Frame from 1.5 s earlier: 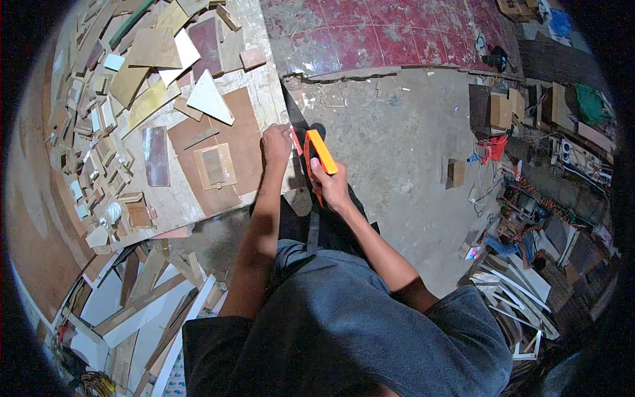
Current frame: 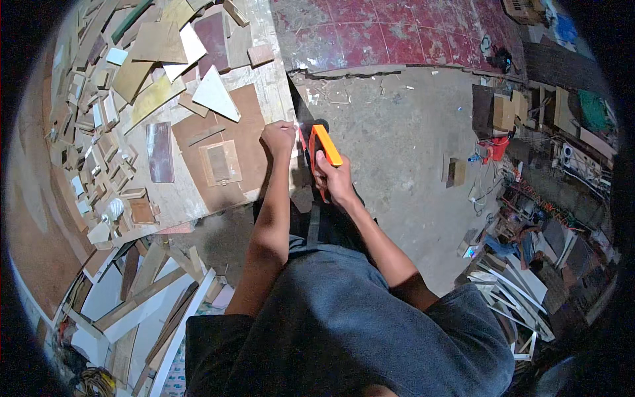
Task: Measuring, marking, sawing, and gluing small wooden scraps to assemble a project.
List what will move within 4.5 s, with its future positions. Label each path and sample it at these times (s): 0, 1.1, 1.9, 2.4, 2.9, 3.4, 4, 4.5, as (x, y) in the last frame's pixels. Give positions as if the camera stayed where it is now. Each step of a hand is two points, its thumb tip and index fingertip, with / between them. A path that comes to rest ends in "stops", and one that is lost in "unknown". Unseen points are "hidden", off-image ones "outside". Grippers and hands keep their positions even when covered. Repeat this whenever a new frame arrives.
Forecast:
hand saw with orange handle: (311, 129) (320, 126) (316, 124) (310, 126) (307, 124) (310, 122) (316, 129) (338, 134)
right hand: (319, 151)/(321, 166) (331, 145)/(332, 160) (324, 148)/(323, 161) (315, 151)/(318, 165) (307, 142)/(308, 154) (316, 144)/(317, 158) (320, 142)/(323, 155) (339, 147)/(339, 161)

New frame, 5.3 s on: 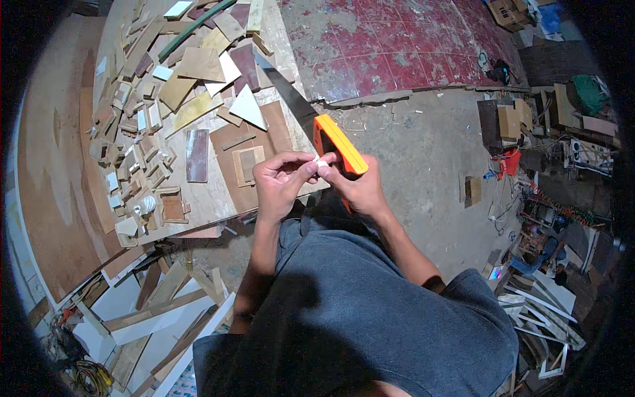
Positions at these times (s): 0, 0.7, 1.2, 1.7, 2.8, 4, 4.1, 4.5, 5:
hand saw with orange handle: (315, 122) (342, 113) (333, 116) (333, 108) (317, 120) (331, 132) (339, 132) (352, 137) (337, 141)
small pale wood piece: (321, 163) (340, 162) (338, 164) (340, 157) (324, 168) (321, 163) (318, 157) (310, 138) (314, 135)
left hand: (311, 164)/(310, 154) (308, 174)/(309, 161) (283, 173)/(295, 157) (301, 195)/(289, 145) (318, 174)/(303, 139) (317, 162)/(318, 155) (313, 151)/(315, 148) (308, 141)/(310, 138) (314, 135)/(316, 131)
right hand: (320, 170)/(319, 162) (342, 166)/(343, 164) (337, 171)/(339, 166) (340, 162)/(341, 158) (325, 176)/(327, 175) (325, 169)/(323, 169) (333, 165)/(331, 166) (341, 158)/(342, 163) (340, 159)/(340, 168)

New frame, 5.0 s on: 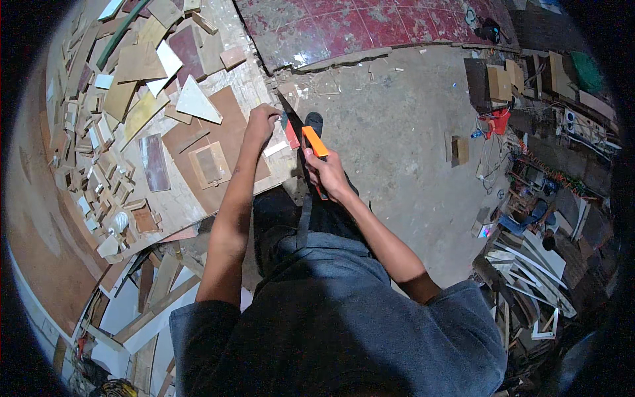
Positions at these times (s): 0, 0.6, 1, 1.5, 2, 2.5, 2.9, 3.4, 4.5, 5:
hand saw with orange handle: (302, 129) (288, 121) (283, 116) (290, 112) (282, 114) (298, 116) (301, 124) (303, 122) (294, 123) (295, 118)
left hand: (277, 116)/(280, 111) (276, 116)/(275, 112) (272, 116)/(275, 112) (271, 117)/(275, 114) (269, 117)/(273, 116) (274, 116)/(275, 115) (277, 117)/(274, 115) (277, 123)/(274, 125) (278, 123)/(277, 118) (279, 124)/(282, 117)
right hand: (306, 150)/(308, 161) (296, 146)/(299, 157) (286, 138)/(292, 151) (294, 126)/(294, 136) (281, 119)/(286, 131) (306, 132)/(306, 142) (309, 138)/(311, 150) (312, 140)/(314, 154) (307, 146)/(309, 159) (311, 139)/(314, 155)

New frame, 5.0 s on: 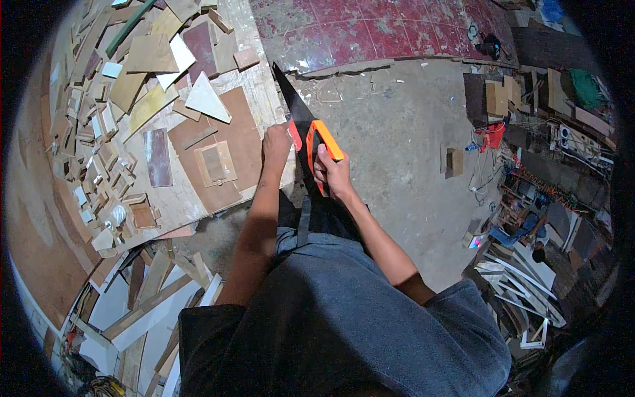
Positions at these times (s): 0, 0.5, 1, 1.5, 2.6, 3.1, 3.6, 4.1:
hand saw with orange handle: (307, 123) (306, 127) (302, 133) (301, 133) (299, 133) (293, 146) (298, 143) (197, 177)
small pale wood piece: (287, 126) (286, 128) (289, 129) (289, 128) (256, 174) (234, 169) (229, 186) (189, 253)
left hand: (286, 128)/(290, 122) (284, 128)/(283, 125) (283, 127)/(283, 126) (285, 128)/(285, 125) (260, 176)/(254, 172) (239, 170)/(231, 167) (230, 188)/(222, 184) (187, 259)/(178, 245)
right hand: (321, 145)/(322, 160) (319, 152)/(319, 166) (310, 155)/(311, 167) (306, 154)/(307, 165) (300, 173)/(307, 172) (290, 187)/(297, 187) (296, 191)/(304, 192) (263, 226)/(262, 223)

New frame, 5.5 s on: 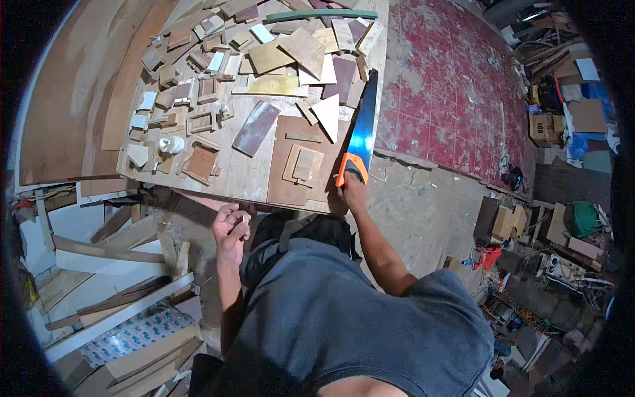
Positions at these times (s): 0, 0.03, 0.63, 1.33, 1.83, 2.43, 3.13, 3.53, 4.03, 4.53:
small pale wood piece: (245, 217) (247, 218) (273, 204) (316, 213) (319, 214) (317, 222) (315, 213) (271, 203) (255, 219) (264, 218)
left hand: (245, 223)/(237, 205) (246, 224)/(237, 205) (267, 209)/(268, 194) (310, 214)/(302, 195) (314, 215)/(300, 193) (312, 225)/(293, 199) (309, 216)/(301, 205) (267, 208)/(263, 199) (252, 222)/(247, 216) (260, 221)/(255, 215)
right hand: (341, 184)/(345, 177) (340, 185)/(344, 177) (331, 187)/(341, 176) (336, 216)/(329, 202) (339, 213)/(339, 204) (366, 180)/(369, 173) (342, 217)/(341, 201) (325, 186)/(324, 177) (311, 183)/(314, 178) (311, 183)/(316, 179)

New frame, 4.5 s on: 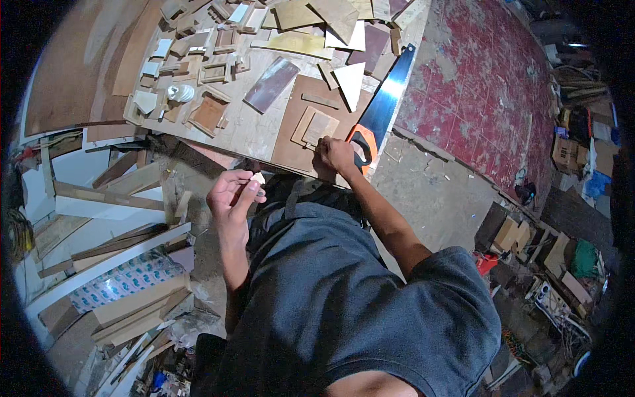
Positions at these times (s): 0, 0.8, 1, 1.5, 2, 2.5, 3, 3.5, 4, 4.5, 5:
small pale wood piece: (258, 179) (266, 189) (269, 188) (288, 198) (282, 191) (302, 184) (315, 184) (325, 195) (325, 194) (322, 192) (316, 197)
left hand: (253, 182)/(250, 174) (258, 192)/(261, 181) (258, 191)/(268, 183) (282, 206)/(282, 194) (278, 193)/(280, 188) (298, 186)/(299, 183) (310, 185)/(311, 184) (318, 193)/(319, 192) (324, 195)/(323, 188) (314, 189)/(317, 190) (307, 195)/(313, 194)
right hand: (321, 148)/(327, 144) (351, 130)/(354, 128) (317, 161)/(315, 152) (297, 201)/(295, 193) (349, 165)/(339, 166) (371, 151)/(373, 144) (386, 153)/(381, 143) (335, 200)/(333, 188) (344, 194)/(344, 189) (379, 164)/(384, 159) (365, 172)/(360, 174)

